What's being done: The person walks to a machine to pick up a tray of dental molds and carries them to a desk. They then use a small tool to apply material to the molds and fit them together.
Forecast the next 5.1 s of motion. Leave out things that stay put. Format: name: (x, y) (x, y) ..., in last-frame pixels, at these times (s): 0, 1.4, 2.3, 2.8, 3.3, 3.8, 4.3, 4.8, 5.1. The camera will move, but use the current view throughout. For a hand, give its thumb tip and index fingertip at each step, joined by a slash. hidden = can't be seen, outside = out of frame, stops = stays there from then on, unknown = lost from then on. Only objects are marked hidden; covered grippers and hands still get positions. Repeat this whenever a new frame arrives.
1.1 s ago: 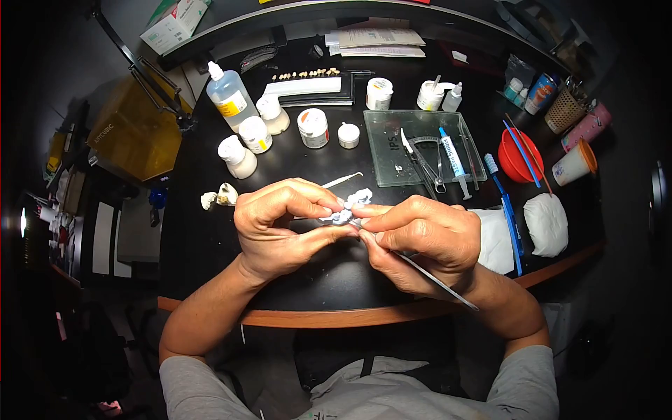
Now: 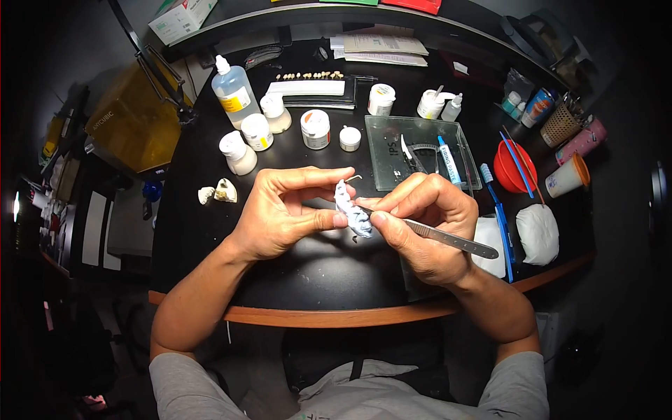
pale blue dental mold: (352, 210) (346, 222) (347, 225) (348, 203) (352, 200) (351, 198) (352, 198) (353, 206) (353, 214)
metal scalpel: (427, 231) (422, 235) (422, 237) (423, 243) (412, 264) (409, 259) (412, 255) (430, 236) (427, 227)
left hand: (341, 226)/(349, 171) (337, 218)/(360, 185) (339, 220)/(363, 187) (342, 215)/(345, 179) (352, 229)/(326, 220) (350, 228)/(322, 223) (350, 229)/(322, 220) (342, 217)/(350, 179) (339, 211)/(357, 176)
right hand: (377, 221)/(392, 218) (372, 229)/(392, 227) (371, 232)/(392, 233) (377, 221)/(395, 223) (373, 236)/(385, 240) (371, 232)/(383, 235) (374, 231)/(385, 231) (380, 219)/(395, 218) (379, 219)/(394, 218)

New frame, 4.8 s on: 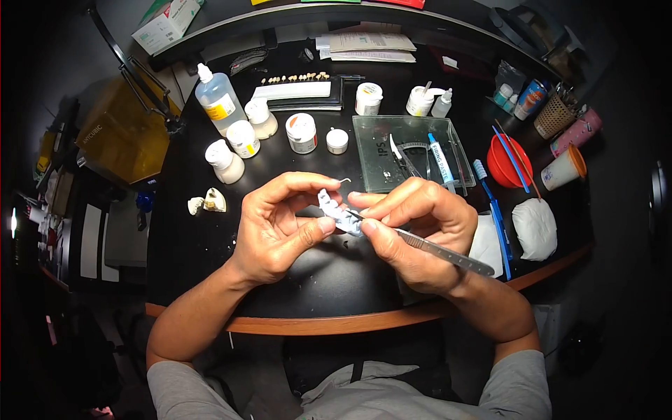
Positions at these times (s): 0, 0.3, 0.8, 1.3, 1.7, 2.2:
pale blue dental mold: (339, 213) (340, 222) (338, 228) (335, 234) stops
metal scalpel: (419, 243) (416, 234) (410, 230) (409, 230) (407, 244) (408, 253)
left hand: (329, 225)/(334, 186) (325, 220)/(343, 181) (327, 228)/(349, 189) (326, 232)/(349, 194) stops
right hand: (367, 227)/(382, 226) (365, 226)/(381, 225) (361, 225)/(382, 224) (360, 231)/(380, 227) (356, 237)/(372, 237) (356, 239)/(376, 245)

